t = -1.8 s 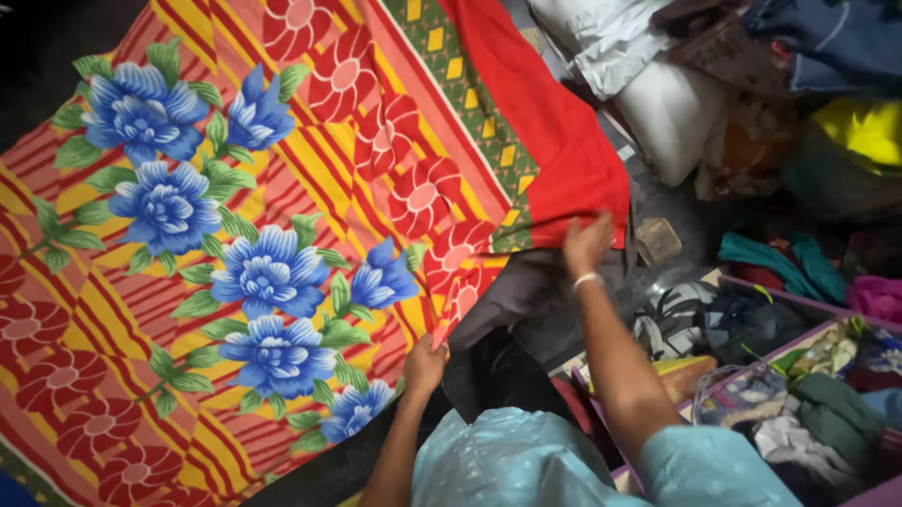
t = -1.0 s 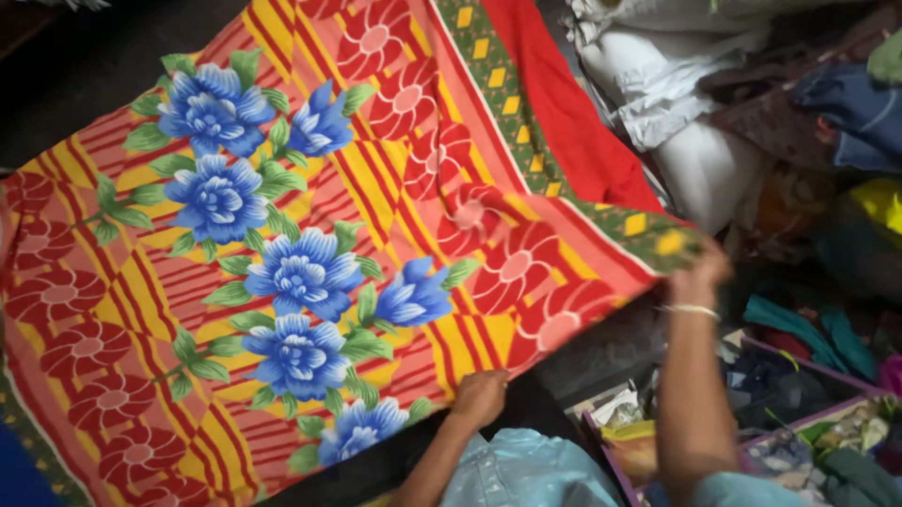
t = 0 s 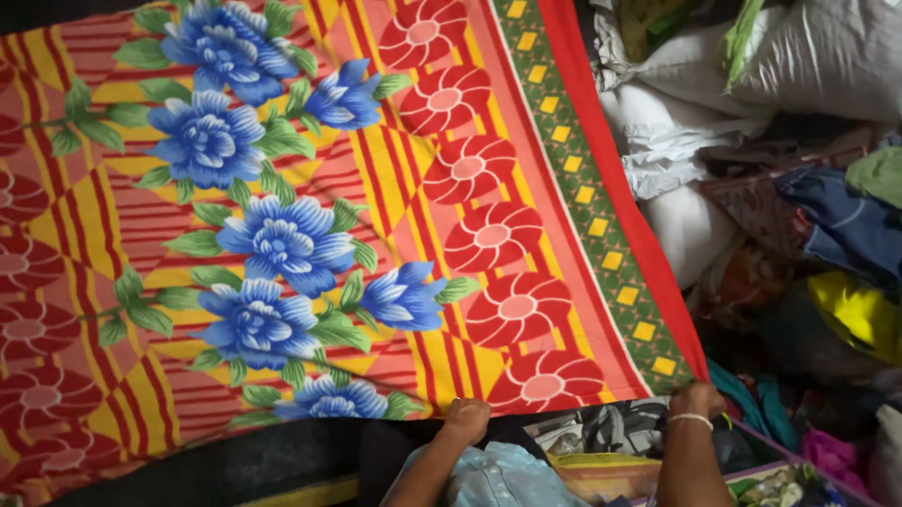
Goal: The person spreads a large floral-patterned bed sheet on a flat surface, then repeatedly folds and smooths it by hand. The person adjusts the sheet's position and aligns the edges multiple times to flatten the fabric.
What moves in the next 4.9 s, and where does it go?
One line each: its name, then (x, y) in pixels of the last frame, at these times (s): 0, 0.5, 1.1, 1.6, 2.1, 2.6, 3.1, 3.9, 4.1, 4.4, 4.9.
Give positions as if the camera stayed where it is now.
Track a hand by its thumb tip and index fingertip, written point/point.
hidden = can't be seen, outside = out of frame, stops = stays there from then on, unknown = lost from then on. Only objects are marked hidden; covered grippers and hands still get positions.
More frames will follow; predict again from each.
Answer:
red and yellow floral bed sheet: (275, 211) (268, 213) (262, 227) (269, 193) stops
left hand: (480, 419)/(482, 417) (469, 416)/(471, 414) (436, 382)/(428, 359) (422, 368)/(421, 350) (258, 425)/(271, 413) (199, 438)/(208, 427) (208, 457)/(218, 450) outside outside outside outside
right hand: (699, 369)/(699, 367) (684, 365)/(690, 360) (572, 347)/(589, 332) (427, 377)/(437, 358) (272, 427)/(278, 411) (204, 453)/(214, 437) (226, 446)/(230, 437) outside/(75, 497) outside/(61, 506) outside/(19, 496) outside

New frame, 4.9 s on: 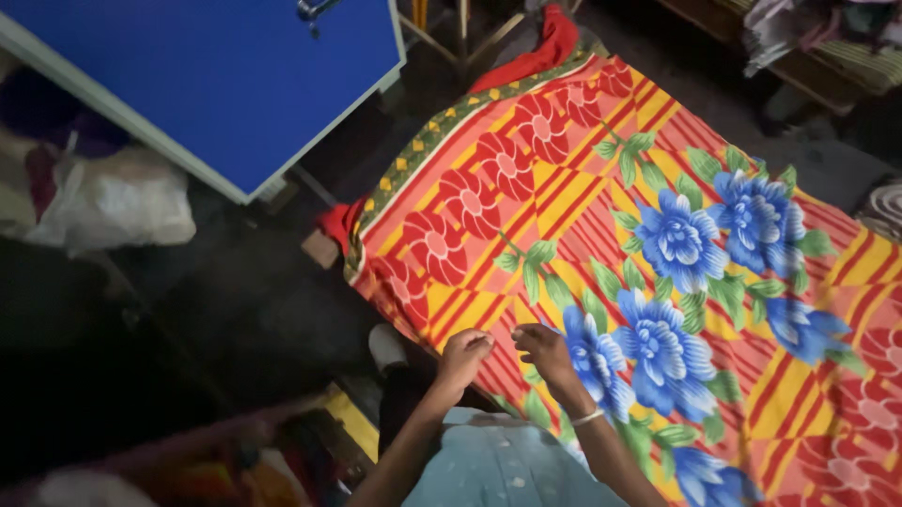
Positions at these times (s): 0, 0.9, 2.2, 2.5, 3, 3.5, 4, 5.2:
left hand: (489, 342)/(493, 343) (392, 263)/(399, 262) (279, 177)/(285, 177) (288, 183)/(293, 184) (275, 160)/(278, 161) (259, 72)/(263, 77) (294, 32)/(297, 40) outside
right hand: (519, 335)/(515, 331) (438, 271)/(437, 269) (303, 190)/(308, 191) (311, 175)/(316, 174) (323, 170)/(327, 172) (278, 104)/(281, 108) (321, 103)/(326, 108) (496, 52)/(498, 58)

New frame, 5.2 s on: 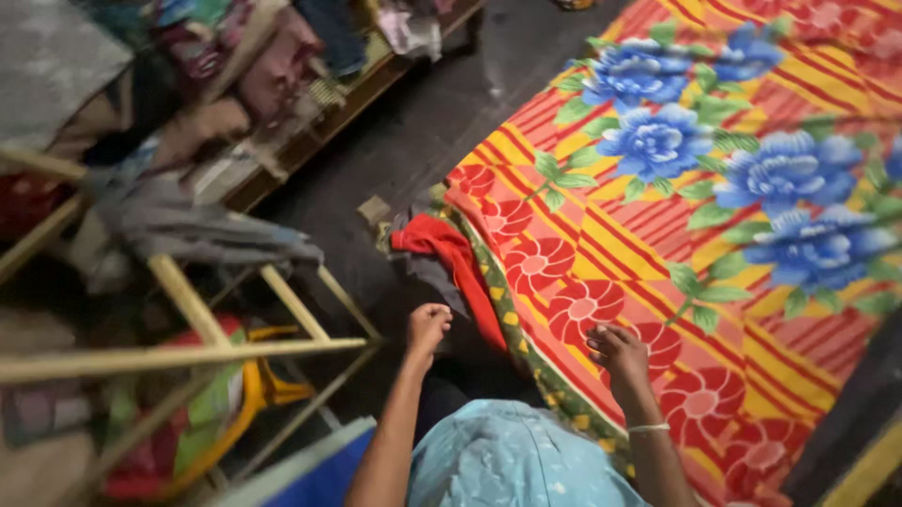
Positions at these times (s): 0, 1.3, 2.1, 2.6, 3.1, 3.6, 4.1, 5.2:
red and yellow floral bed sheet: (705, 197) (581, 196) (574, 219) (578, 228) (581, 246) (578, 259) (574, 249) (581, 260)
left hand: (446, 314)/(449, 311) (362, 206)/(370, 193) (377, 251)/(380, 244) (413, 241)/(393, 241) (406, 248)/(398, 246) (418, 247)/(412, 250) (414, 234)/(415, 224) (407, 240)/(392, 241)
right hand: (603, 330)/(597, 326) (454, 273)/(471, 262) (460, 290)/(465, 283) (463, 303)/(463, 295) (501, 314)/(513, 330) (490, 320)/(483, 325) (496, 322)/(502, 321) (488, 326)/(499, 319)

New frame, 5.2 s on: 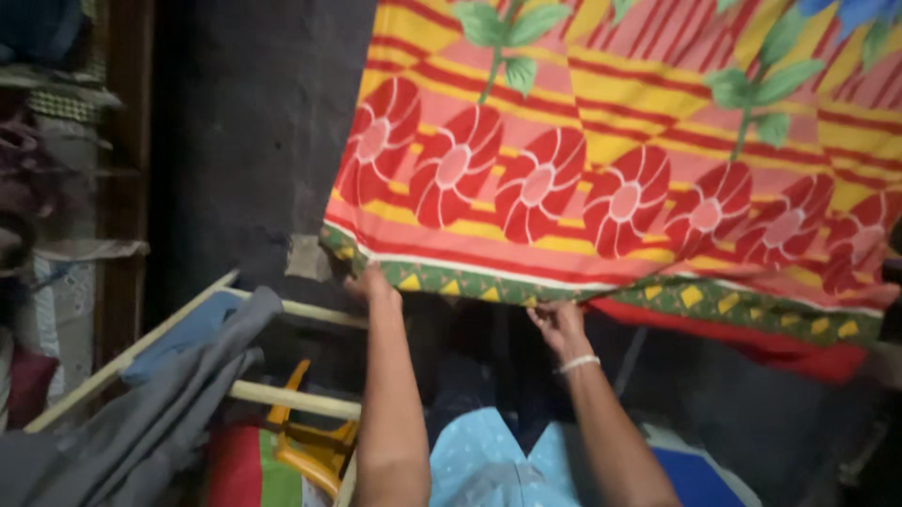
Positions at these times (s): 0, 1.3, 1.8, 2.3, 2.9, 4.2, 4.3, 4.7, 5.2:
red and yellow floral bed sheet: (613, 155) (649, 171) (650, 176) (673, 181) (644, 183) (663, 170) (663, 169) (666, 166) (685, 176)
left hand: (374, 255)/(356, 264) (564, 292)/(565, 283) (566, 295)/(567, 285) (568, 317)/(582, 302) (572, 317)/(576, 308) (770, 352)/(779, 316) (759, 340)/(765, 318) (743, 353)/(750, 344) (737, 352)/(741, 346)
right hand: (541, 301)/(545, 281) (709, 301)/(715, 304) (724, 299)/(723, 296) (831, 342)/(810, 306) (750, 335)/(752, 327) (811, 303)/(823, 306) (807, 303)/(820, 303) (848, 357)/(855, 353) (835, 308)/(859, 309)

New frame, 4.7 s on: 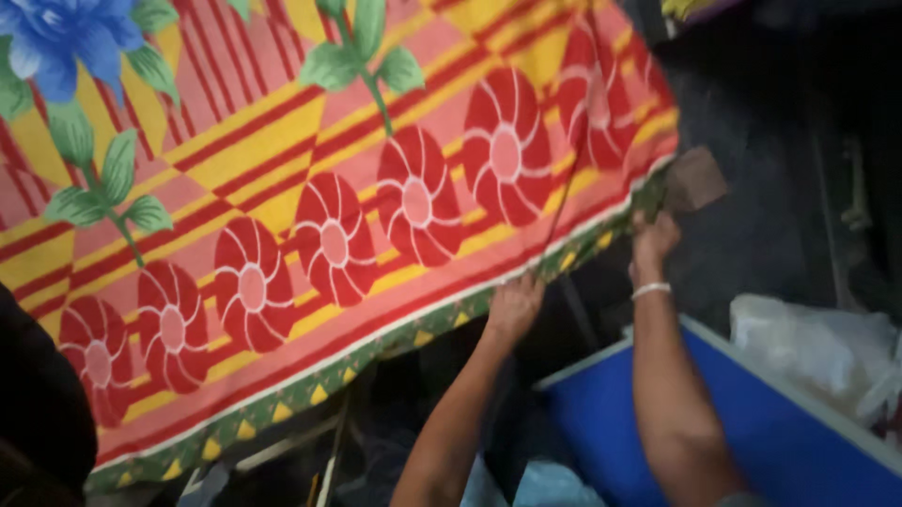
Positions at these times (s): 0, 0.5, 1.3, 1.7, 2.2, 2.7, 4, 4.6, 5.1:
red and yellow floral bed sheet: (324, 190) (338, 191) (329, 174) (330, 175) (330, 166) (315, 183) (309, 213) (261, 264) (237, 268)
left hand: (533, 293)/(538, 277) (533, 293)/(537, 280) (515, 293)/(517, 270) (494, 287)/(491, 263) (491, 301)/(468, 267) (436, 334)/(435, 298) (253, 385)/(216, 382) (195, 385)/(152, 384) (154, 380)/(111, 379)
right hand: (653, 206)/(657, 197) (588, 181)/(613, 163) (659, 231)/(657, 229) (686, 241)/(678, 242) (598, 186)/(636, 162) (557, 220)/(574, 186) (462, 260)/(487, 230) (306, 334)/(313, 304) (307, 331)/(312, 312)

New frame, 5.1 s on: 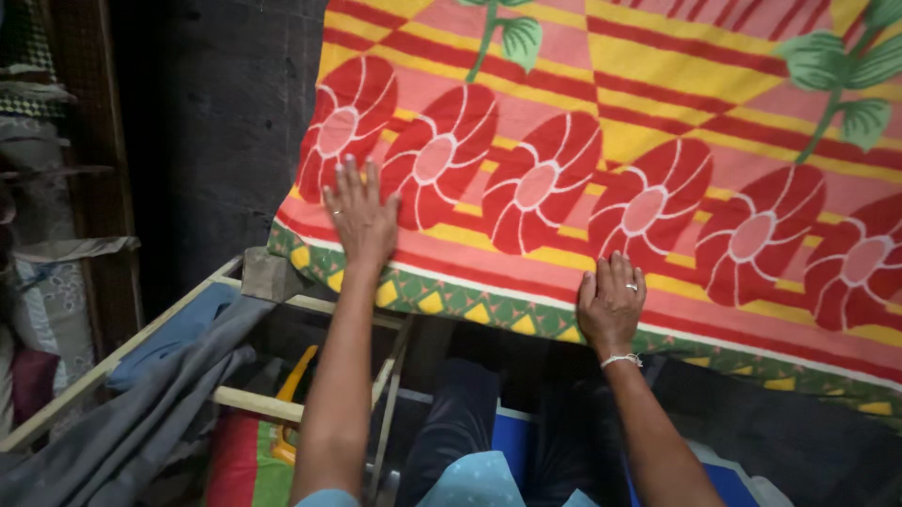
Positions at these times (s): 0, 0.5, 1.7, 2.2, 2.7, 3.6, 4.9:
red and yellow floral bed sheet: (592, 169) (607, 164) (680, 180) (716, 183) (757, 176) (870, 99) hidden
left hand: (393, 194)/(361, 161) (425, 189)/(380, 164) (496, 227)/(463, 196) (609, 251)/(580, 211) (675, 288)/(650, 243) (625, 348)/(614, 306) outside
right hand: (589, 274)/(601, 260) (592, 272)/(604, 258) (734, 237)/(774, 211) (773, 268)/(822, 250) (867, 292)/outside outside outside

